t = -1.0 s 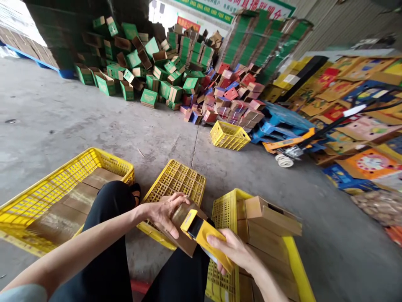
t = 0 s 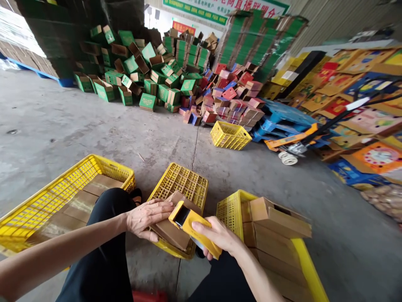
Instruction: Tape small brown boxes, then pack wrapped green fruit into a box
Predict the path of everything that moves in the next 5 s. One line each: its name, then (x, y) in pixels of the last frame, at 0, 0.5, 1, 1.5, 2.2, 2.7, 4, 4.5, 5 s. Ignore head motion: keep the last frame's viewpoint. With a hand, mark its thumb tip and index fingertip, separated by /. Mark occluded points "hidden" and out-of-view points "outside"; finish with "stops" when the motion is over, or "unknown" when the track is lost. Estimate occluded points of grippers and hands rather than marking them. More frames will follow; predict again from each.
yellow tape dispenser: (195, 228) (203, 231) (204, 234) (208, 239) (210, 242) (216, 253) (206, 244) (190, 236) (174, 224)
small brown cardboard box: (173, 223) (172, 215) (176, 215) (178, 215) (180, 213) (181, 220) (173, 217) (177, 237) (173, 235)
left hand: (157, 242)/(176, 212) (157, 235)/(173, 208) (168, 253)/(186, 214) (171, 252)/(190, 214) (173, 251)/(193, 216) (176, 264)/(199, 229) (169, 194)/(171, 198) (161, 209)/(171, 208) (149, 229)/(162, 206)
right hand: (191, 221)/(196, 231) (201, 223)/(206, 230) (204, 229)/(208, 235) (207, 231)/(210, 236) (216, 243)/(211, 248) (221, 254)/(215, 251) (205, 241)/(206, 242) (186, 229)/(190, 239) (171, 218)/(174, 229)

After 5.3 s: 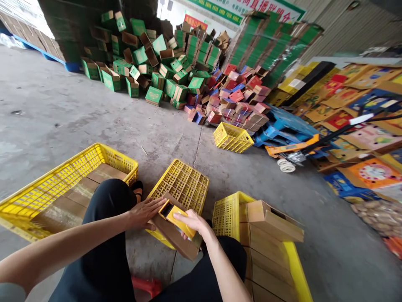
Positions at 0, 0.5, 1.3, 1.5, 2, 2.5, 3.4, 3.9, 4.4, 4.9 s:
yellow tape dispenser: (178, 219) (178, 218) (184, 223) (187, 227) (189, 230) (194, 234) (200, 240) (201, 241) (205, 246) (197, 235)
small brown cardboard box: (176, 228) (174, 227) (177, 226) (177, 227) (178, 225) (180, 226) (178, 225) (179, 224) (178, 224) (174, 212)
left hand: (156, 228)/(166, 203) (154, 233)/(166, 203) (156, 238)/(171, 208) (156, 237)/(172, 208) (160, 243)/(176, 214) (160, 243)/(176, 214) (163, 245)/(181, 217) (172, 253)/(187, 224) (173, 246)/(185, 224) (169, 233)/(181, 213)
right hand: (175, 213)/(177, 223) (176, 213)/(179, 224) (180, 218)/(184, 228) (184, 222)/(187, 232) (187, 223)/(189, 235) (193, 228)/(194, 240) (199, 235)/(203, 244) (200, 237)/(203, 246) (205, 240)/(206, 251) (196, 229)/(195, 240)

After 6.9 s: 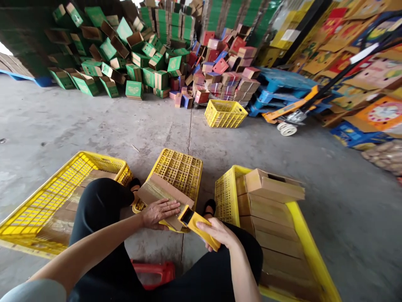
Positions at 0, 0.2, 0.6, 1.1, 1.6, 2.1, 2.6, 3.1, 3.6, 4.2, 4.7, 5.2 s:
yellow tape dispenser: (199, 226) (191, 224) (191, 223) (197, 229) (200, 234) (197, 230) (201, 228) (199, 233) (178, 216) (183, 221) (194, 223) (190, 219)
small brown cardboard box: (165, 200) (161, 196) (161, 195) (162, 196) (161, 196) (161, 198) (163, 199) (176, 217) (157, 214) (165, 215) (160, 207) (161, 206)
left hand: (168, 231)/(179, 210) (162, 225)/(176, 207) (170, 235)/(178, 208) (171, 235)/(180, 208) (174, 236)/(183, 210) (159, 187)/(157, 173) (149, 176)/(147, 183) (158, 193)/(164, 196) (144, 230)/(157, 195) (147, 230)/(165, 205) (144, 234)/(161, 204) (151, 236)/(165, 206)
right hand: (196, 221)/(200, 229) (190, 219)/(194, 228) (190, 219)/(193, 227) (194, 224)/(198, 230) (199, 227)/(202, 236) (195, 226)/(198, 233) (197, 222)/(203, 231) (192, 224)/(206, 233) (173, 207)/(185, 219) (179, 215)/(190, 226) (188, 215)/(201, 222) (184, 213)/(197, 222)

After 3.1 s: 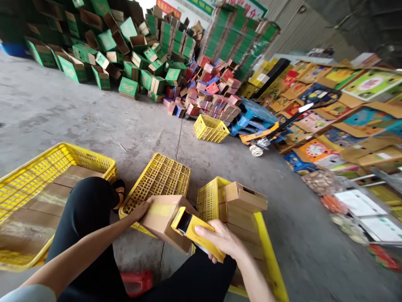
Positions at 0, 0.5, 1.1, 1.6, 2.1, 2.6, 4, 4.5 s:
yellow tape dispenser: (197, 233) (180, 217) (184, 222) (193, 224) (190, 221) (194, 226) hidden (192, 226)
small brown cardboard box: (167, 220) (161, 215) (165, 217) (161, 209) (162, 208) (163, 209) hidden (160, 206)
left hand: (154, 196)/(156, 199) (148, 230)/(164, 197) (149, 231)/(165, 208) (146, 234)/(163, 206) (151, 236)/(167, 208) (152, 236)/(168, 212) (178, 224)/(192, 224) unknown
right hand: (194, 225)/(202, 233) (177, 209)/(185, 221) (183, 217)/(189, 227) (190, 217)/(196, 224) (188, 215)/(194, 224) (194, 219)/(198, 224) unknown

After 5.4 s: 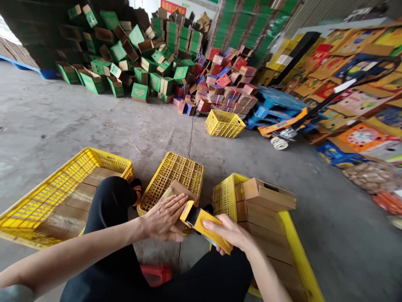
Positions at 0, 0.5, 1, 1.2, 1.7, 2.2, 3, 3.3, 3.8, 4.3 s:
yellow tape dispenser: (205, 226) (215, 231) (214, 234) (214, 234) (216, 239) (207, 233) (179, 212) (172, 207) (175, 211) (179, 213)
small brown cardboard box: (176, 204) (175, 204) (174, 204) (174, 203) (177, 205) (171, 206) (172, 218) stops
left hand: (183, 240)/(190, 203) (178, 238)/(189, 201) (178, 245)/(195, 211) (180, 245)/(195, 211) (183, 246)/(196, 210) (162, 187)/(169, 196) (158, 191)/(161, 186) (158, 199)/(162, 188) (159, 201)/(162, 189) (162, 207)/(164, 189)
right hand: (203, 219)/(210, 226) (211, 224)/(217, 232) (213, 228)/(218, 234) (214, 229)/(217, 236) (214, 232)/(219, 239) (204, 225)/(209, 233) unknown

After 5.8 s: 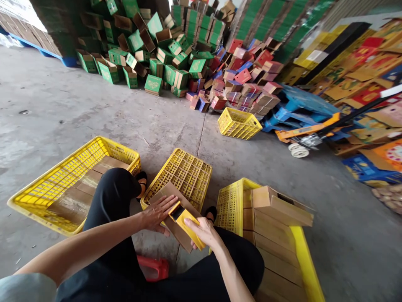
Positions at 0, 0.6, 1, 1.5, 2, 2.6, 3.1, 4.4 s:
yellow tape dispenser: (187, 224) (192, 230) (186, 222) (187, 223) (188, 226) (193, 233) (196, 237) (199, 240)
small brown cardboard box: (176, 216) (176, 215) (172, 208) (172, 206) (171, 207) (173, 208) (173, 207) (172, 204)
left hand: (170, 235)/(180, 204) (166, 229)/(178, 202) (164, 228)/(177, 199) (166, 227)/(177, 200) (168, 234)/(181, 206) (169, 241)/(185, 211) (169, 238)/(184, 211) (171, 237)/(186, 211)
right hand: (185, 218)/(189, 230) (190, 222)/(193, 233) (184, 212)/(187, 223) (186, 218)/(189, 229) (187, 220)/(191, 232) (191, 225)/(194, 236) (195, 229)/(199, 240) (198, 232)/(200, 244)

